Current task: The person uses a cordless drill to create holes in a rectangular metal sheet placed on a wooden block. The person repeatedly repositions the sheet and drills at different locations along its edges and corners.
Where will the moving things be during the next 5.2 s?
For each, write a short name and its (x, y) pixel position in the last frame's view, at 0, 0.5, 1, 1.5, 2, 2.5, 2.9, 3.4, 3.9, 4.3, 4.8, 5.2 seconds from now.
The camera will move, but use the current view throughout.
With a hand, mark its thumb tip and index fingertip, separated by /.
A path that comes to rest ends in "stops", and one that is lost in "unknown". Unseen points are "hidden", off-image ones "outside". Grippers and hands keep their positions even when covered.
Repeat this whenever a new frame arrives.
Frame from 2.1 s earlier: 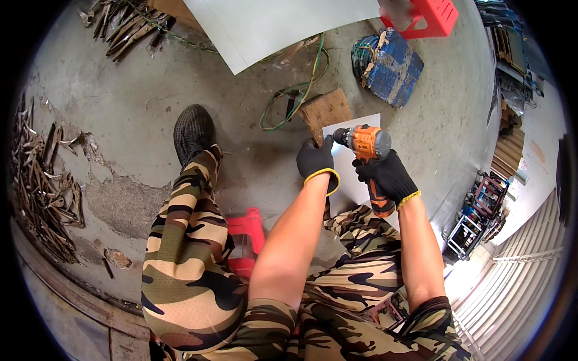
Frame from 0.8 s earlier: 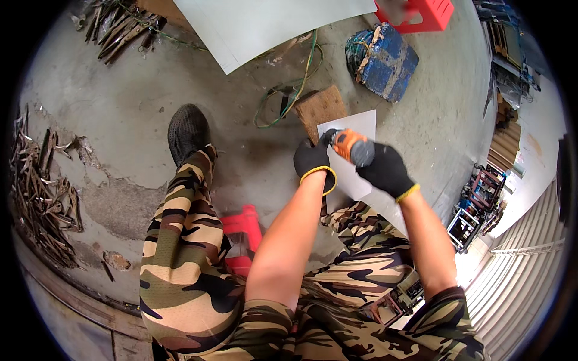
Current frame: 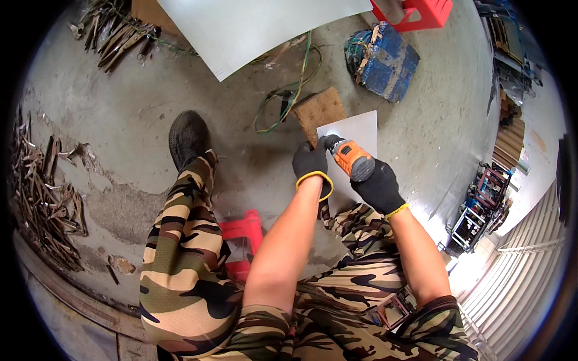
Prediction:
orange cordless drill: (352, 159) (360, 148) (361, 147) (362, 143) (360, 138) (359, 136) (359, 136) (358, 137) (356, 158) (364, 151) (348, 145) (347, 153)
left hand: (321, 141)/(316, 145) (389, 148)/(337, 139) (390, 146)/(336, 137) (388, 141)/(336, 136) (389, 134)/(338, 132) (387, 132)/(337, 130) (388, 131)/(336, 131) (387, 132)/(336, 132) (385, 172)/(338, 142) (384, 159)/(353, 138) (370, 157)/(335, 128) (377, 166)/(335, 138)
right hand: (356, 175)/(353, 156) (359, 170)/(354, 155) (357, 174)/(355, 153) (361, 169)/(359, 149) (364, 163)/(360, 144) (361, 161)/(356, 142) (365, 160)/(362, 143) (361, 159)/(355, 143) (350, 177)/(348, 156) (354, 168)/(352, 151) (334, 157)/(330, 141) (333, 172)/(324, 155)

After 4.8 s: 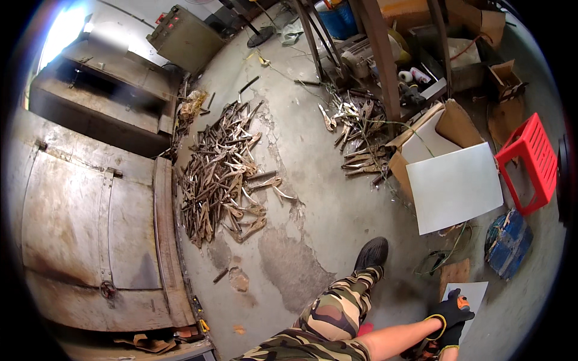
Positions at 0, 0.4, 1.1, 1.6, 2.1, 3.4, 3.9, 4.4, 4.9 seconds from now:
orange cordless drill: (461, 302) (458, 306) (461, 309) (459, 313) (459, 314) (470, 323) (455, 321) (440, 323) (440, 320)
small rectangular metal sheet: (461, 304) (461, 304) (461, 304) (461, 304) (460, 307) (449, 309) (453, 307) (453, 309) (449, 311)
left hand: (470, 313)/(460, 288) (471, 317)/(456, 294) (471, 321)/(456, 295) (441, 303)/(438, 299) (448, 306)/(439, 308) (437, 302)/(428, 297) (425, 305)/(427, 304) (432, 306)/(435, 304) (429, 308)/(432, 308)
right hand: (449, 308)/(452, 298) (443, 317)/(444, 305) (444, 320)/(449, 308) (442, 324)/(446, 320) (446, 325)/(452, 319) (447, 334)/(460, 320) (442, 333)/(450, 324) (433, 332)/(441, 323) (432, 328)/(441, 318)

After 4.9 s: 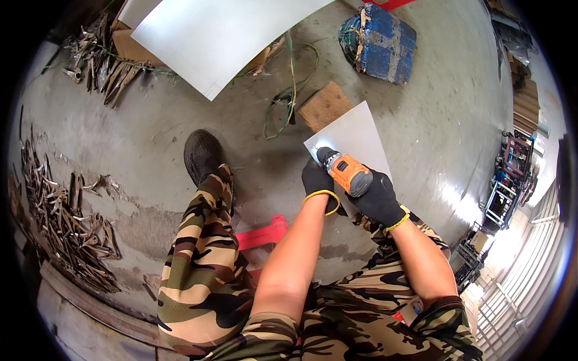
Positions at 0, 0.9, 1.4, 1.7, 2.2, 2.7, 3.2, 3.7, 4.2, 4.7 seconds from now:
orange cordless drill: (349, 173) (355, 165) (349, 169) (349, 169) (348, 134) (348, 131) (348, 133) (349, 148) (351, 154) (398, 172)
small rectangular metal sheet: (350, 153) (352, 153) (352, 153) (354, 154) (358, 161) (362, 162) (362, 161) (361, 161) (357, 157) (351, 159)
left hand: (323, 158)/(325, 154) (329, 158)/(328, 154) (325, 151)/(332, 151) (325, 150)/(333, 151) (341, 152)/(332, 154) (341, 151)/(333, 151) (340, 151)/(333, 151) (338, 153)/(332, 154) (335, 150)/(331, 152) (333, 151)/(323, 153)
right hand: (346, 187)/(348, 170) (352, 187)/(353, 174) (352, 180)/(350, 162) (354, 183)/(350, 164) (361, 158)/(363, 153) (364, 151)/(365, 146) (364, 154)/(363, 148) (358, 172)/(357, 160) (350, 178)/(352, 167) (379, 203)/(381, 171)

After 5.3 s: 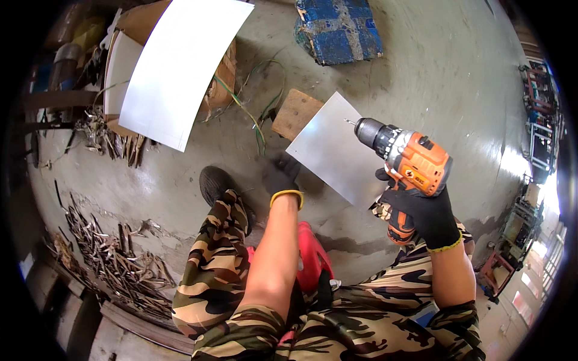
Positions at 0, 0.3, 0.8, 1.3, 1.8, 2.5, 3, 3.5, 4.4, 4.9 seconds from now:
orange cordless drill: (415, 164) (427, 162) (421, 153) (398, 151) (385, 151) (371, 145) (358, 144) (358, 142) (354, 137) (337, 133)
small rectangular metal sheet: (340, 151) (337, 151) (338, 149) (337, 150) (338, 152) (336, 151) (330, 149) stops
left hand: (269, 156)/(279, 151) (273, 168)/(277, 162) (288, 161)/(291, 155) (317, 156)/(311, 153) (311, 155)/(309, 152) (321, 150)/(323, 153) (342, 153)/(334, 147) (339, 149)/(336, 141) (342, 148)/(336, 142) (376, 123)/(368, 118)
right hand: (389, 198)/(392, 159) (398, 192)/(403, 156) (392, 184)/(396, 149) (374, 183)/(377, 158) (367, 182)/(369, 153) (358, 171)/(361, 159) (350, 167)/(356, 155) (349, 163)/(353, 151) (347, 163)/(347, 146) (339, 153)/(339, 140)

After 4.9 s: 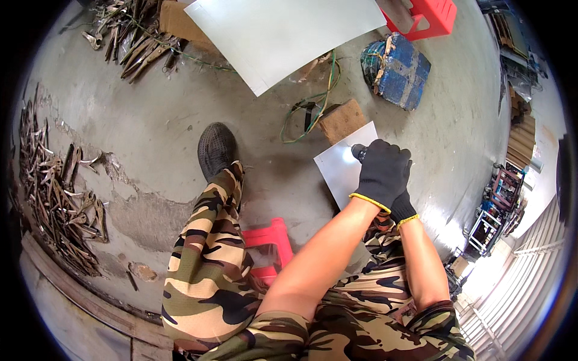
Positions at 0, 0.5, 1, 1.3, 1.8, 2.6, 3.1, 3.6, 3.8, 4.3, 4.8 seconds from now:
left hand: (407, 166)/(402, 159) (406, 160)/(402, 160) (404, 158)/(401, 159) (405, 157)/(402, 159) (405, 157)/(401, 157) (403, 155)/(400, 157) (401, 151)/(399, 153) (402, 152)/(399, 154) (403, 153)/(401, 155) (403, 156)/(400, 157) (403, 159)/(400, 159)
right hand: (363, 173)/(365, 162) (360, 165)/(364, 158) (359, 158)/(362, 160) (361, 157)/(363, 161) (360, 161)/(363, 162) (356, 165)/(361, 160) (357, 164)/(363, 156) (358, 166)/(365, 155) (358, 166)/(365, 154) (356, 168)/(363, 154) (358, 173)/(364, 159)

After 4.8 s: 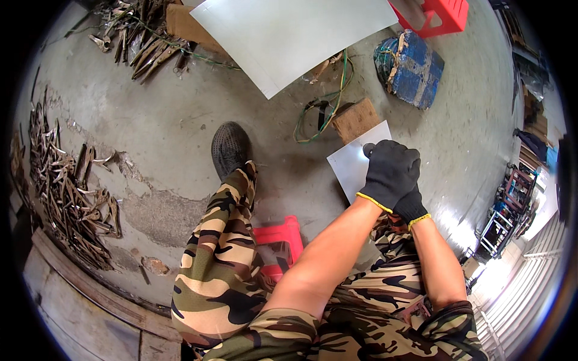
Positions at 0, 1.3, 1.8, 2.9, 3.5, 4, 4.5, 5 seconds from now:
orange cordless drill: (378, 154) (375, 171) (377, 169) (412, 217) (432, 229) (428, 226) (426, 222) (431, 222)
small rectangular metal sheet: (364, 165) (364, 179) (368, 177) (347, 181) (359, 172) (362, 160) (358, 159) (354, 155)
left hand: (416, 161)/(413, 161) (342, 167)/(327, 160) (348, 161)/(333, 158) (328, 170)/(315, 162) (327, 145)/(325, 148) (320, 147)/(314, 158) (304, 154)/(309, 157) (299, 153)/(302, 151)
right hand: (371, 174)/(377, 160) (371, 191)/(377, 179) (369, 183)/(380, 174) (394, 231)/(398, 217) (411, 240)/(413, 225) (406, 237)/(408, 222) (406, 229)/(409, 219) (411, 229)/(413, 216)

